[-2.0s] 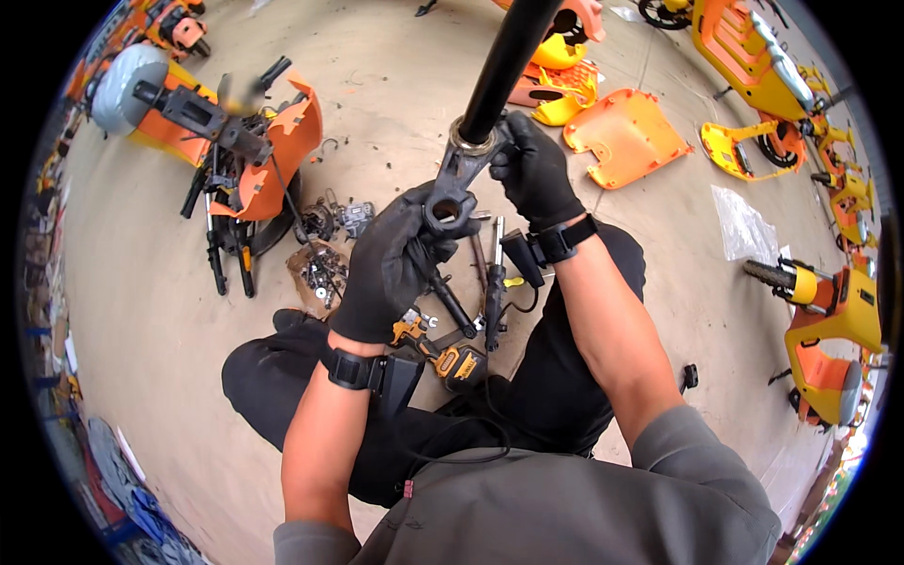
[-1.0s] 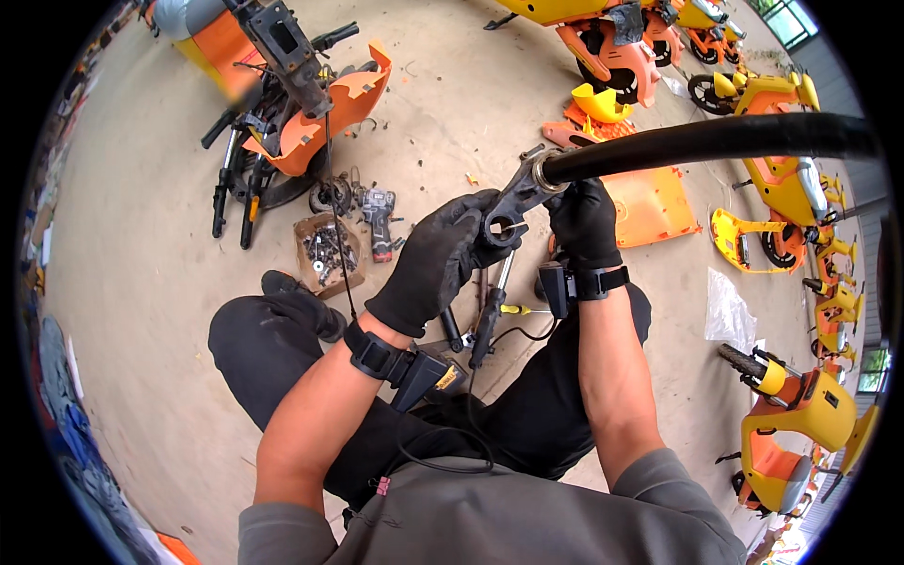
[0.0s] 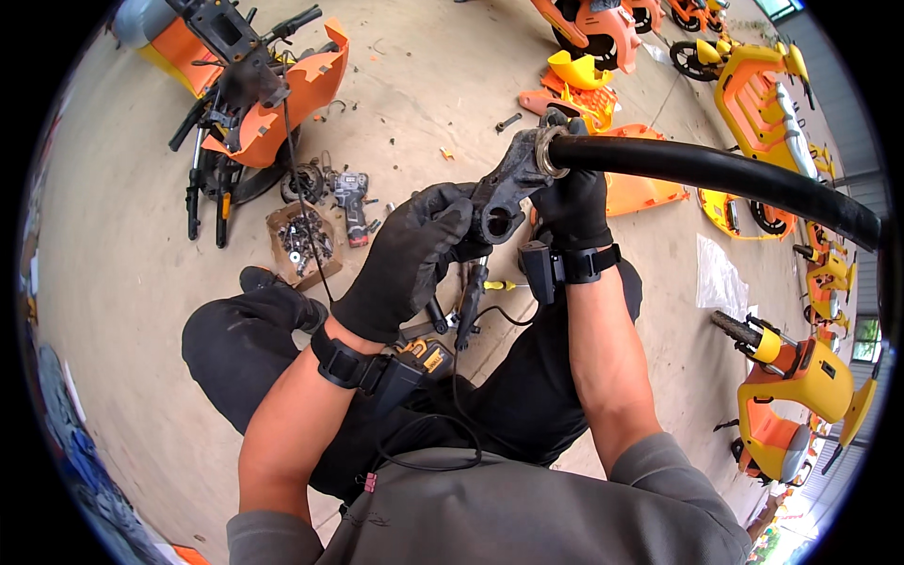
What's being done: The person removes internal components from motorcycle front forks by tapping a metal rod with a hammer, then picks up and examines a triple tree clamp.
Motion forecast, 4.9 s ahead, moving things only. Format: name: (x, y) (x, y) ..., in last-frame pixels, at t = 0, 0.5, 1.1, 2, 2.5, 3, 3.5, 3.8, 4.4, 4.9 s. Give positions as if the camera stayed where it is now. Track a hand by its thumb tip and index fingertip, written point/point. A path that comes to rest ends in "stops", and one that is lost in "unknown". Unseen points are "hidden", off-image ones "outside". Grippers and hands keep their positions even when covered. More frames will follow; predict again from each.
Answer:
black triple tree clamp with steering stem: (544, 153) (536, 146) (524, 140) (509, 120) (469, 118) (436, 129) (419, 144) (421, 146) (415, 155) (451, 146)
left hand: (460, 204)/(483, 200) (447, 183)/(475, 179) (489, 219)/(465, 149) (452, 185)/(448, 118) (413, 184)/(413, 125) (392, 200)/(394, 158) (405, 209)/(389, 156) (406, 207)/(393, 152) (402, 212)/(391, 169) (419, 208)/(411, 154)
right hand: (534, 148)/(540, 122) (533, 153)/(540, 125) (527, 159)/(535, 137) (595, 130)/(535, 126) (564, 132)/(508, 145) (549, 147)/(496, 145) (546, 142)/(484, 141) (543, 141)/(480, 142) (534, 155)/(490, 147) (506, 168)/(498, 139)

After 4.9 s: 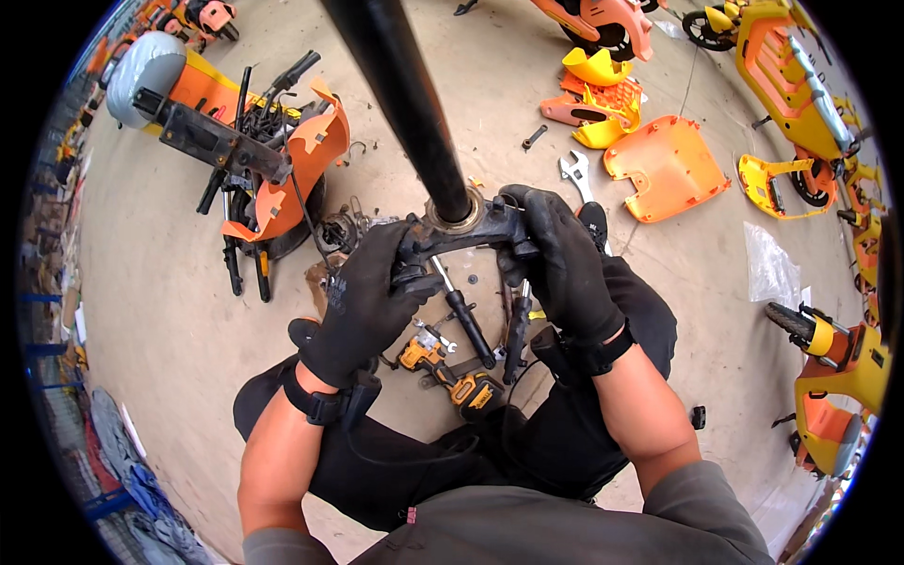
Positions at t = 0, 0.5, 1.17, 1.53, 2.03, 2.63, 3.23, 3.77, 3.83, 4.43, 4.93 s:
black triple tree clamp with steering stem: (458, 215) (472, 223) (515, 214) (532, 221) (542, 234) (554, 251) (453, 238) (461, 258) (465, 263) (479, 274) (482, 273)
left hand: (435, 283)/(418, 229) (451, 291)/(426, 235) (500, 315)/(458, 262) (480, 304)/(507, 304) (512, 339)/(523, 317) (540, 355)/(544, 322) (438, 296)/(451, 268) (434, 274)/(439, 272) (438, 275)/(446, 276) (408, 244)/(443, 274) (410, 243)/(439, 272)
right hand: (519, 231)/(507, 197) (524, 219)/(513, 201) (536, 227)/(541, 176) (536, 211)/(527, 197) (546, 189)/(521, 195) (535, 193)/(506, 205) (495, 253)/(488, 233) (514, 230)/(515, 259) (518, 232)/(518, 260) (530, 253)/(529, 232) (534, 226)/(527, 249)

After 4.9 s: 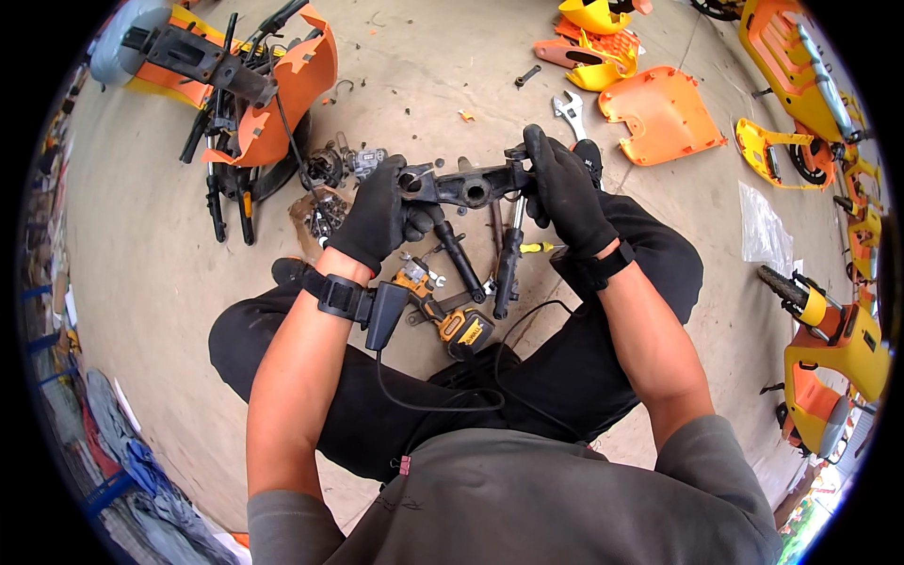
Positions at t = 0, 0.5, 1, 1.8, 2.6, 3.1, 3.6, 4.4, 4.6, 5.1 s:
black triple tree clamp with steering stem: (473, 185) (470, 173) (474, 165) (476, 169) (482, 170) (488, 170) (489, 174) (492, 171) stops
left hand: (397, 156)/(427, 185) (409, 133)/(433, 159) (420, 126)/(445, 138) (423, 138)/(434, 143) (429, 134)/(438, 146) (439, 146)/(441, 151) stops
right hand: (528, 135)/(521, 163) (523, 131)/(523, 171) (522, 145)/(515, 177) (523, 157)/(522, 180) (531, 160)/(525, 171) (539, 154)/(533, 157) (543, 152)/(537, 154) (547, 146)/(540, 146) (548, 144)/(542, 141) (545, 139)/(544, 134)

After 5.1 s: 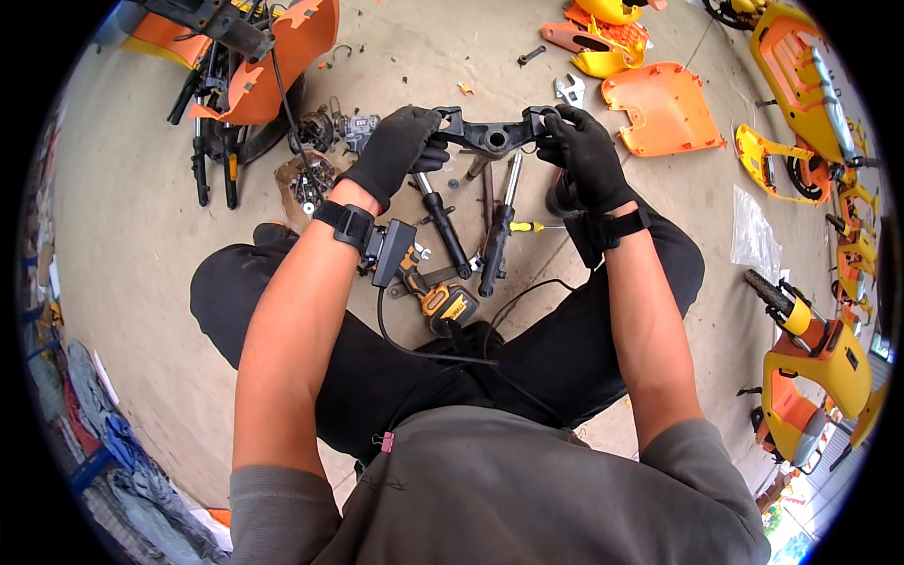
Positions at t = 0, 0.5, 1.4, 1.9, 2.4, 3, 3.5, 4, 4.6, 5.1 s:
black triple tree clamp with steering stem: (496, 137) (498, 137) (499, 136) (500, 137) (500, 135) (498, 145) (570, 118) (613, 58) (547, 42) (521, 44)
left hand: (434, 112)/(441, 123) (441, 117)/(445, 121) (441, 117)/(445, 127) (442, 116)/(445, 126) (443, 118)/(446, 125) (447, 114)/(446, 122) (378, 103)/(384, 108) (434, 133)/(437, 130) (472, 105)/(483, 62) (508, 119)/(494, 51)
right hand: (549, 115)/(548, 110) (551, 114)/(551, 111) (549, 115)/(551, 109) (547, 115)/(552, 109) (540, 113)/(563, 89) (493, 168)/(506, 142) (559, 113)/(577, 126) (658, 62)/(591, 45) (594, 40)/(525, 39) (560, 38)/(496, 45)

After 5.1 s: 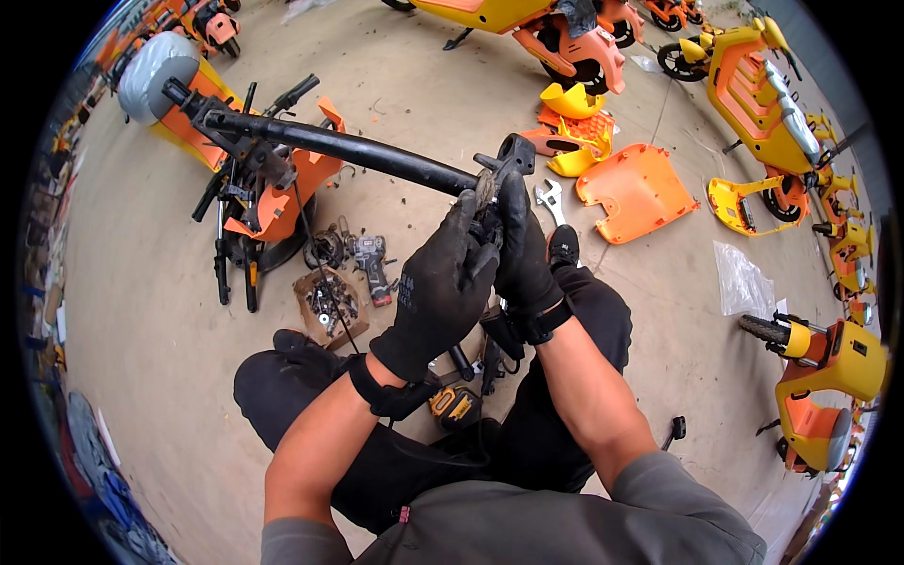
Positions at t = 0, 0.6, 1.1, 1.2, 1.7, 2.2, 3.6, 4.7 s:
black triple tree clamp with steering stem: (489, 189) (491, 193) (495, 196) (489, 201) (443, 237) (425, 244) (449, 250) (447, 236)
left hand: (484, 253)/(470, 199) (489, 249)/(480, 211) (415, 219)/(408, 189) (418, 217)/(411, 189) (410, 200)/(429, 184) (386, 206)/(398, 212) (449, 273)/(447, 274) (456, 243)/(452, 251)
right hand: (517, 180)/(472, 187) (503, 196)/(478, 195) (546, 174)/(485, 184) (541, 173)/(485, 180) (493, 205)/(432, 221) (492, 192)/(421, 235) (489, 252)/(486, 247) (497, 241)/(493, 247)

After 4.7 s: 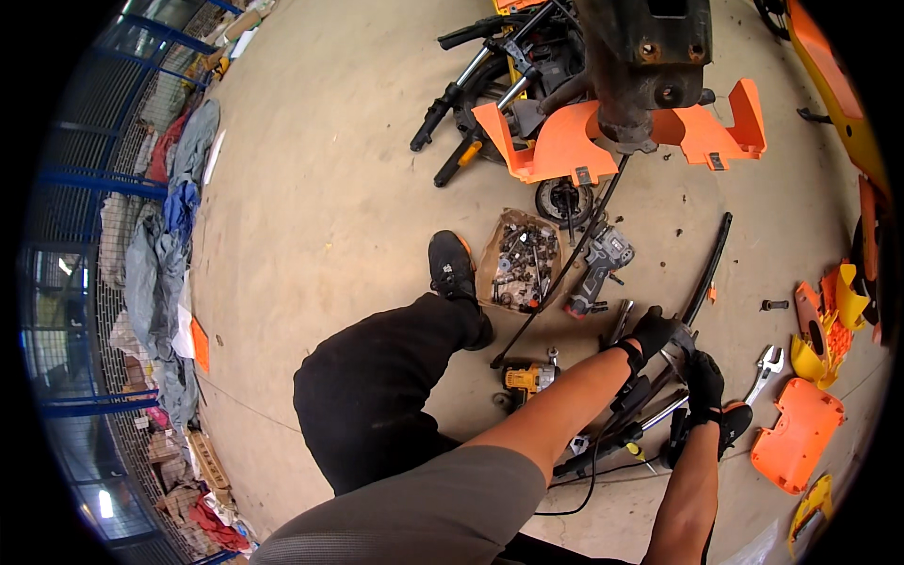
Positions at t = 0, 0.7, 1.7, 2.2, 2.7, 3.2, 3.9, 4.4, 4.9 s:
black and chrome fork leg: (621, 435) (621, 435) (624, 434) (643, 433) (620, 472) outside (739, 536) (709, 503) (712, 498)
left hand: (678, 322)/(666, 317) (663, 333)/(661, 319) (593, 389)/(589, 396) (598, 432)/(600, 427) (611, 461)/(613, 458) outside (590, 446)/(606, 402) (574, 522)/(587, 490) (571, 516)/(588, 494)
right hand: (702, 354)/(694, 353) (690, 372)/(688, 372) (597, 427)/(605, 443) (625, 413)/(615, 414) (638, 441)/(626, 432) (701, 541)/(689, 498) (690, 508)/(712, 476) (633, 495)/(658, 454) (625, 491)/(640, 458)

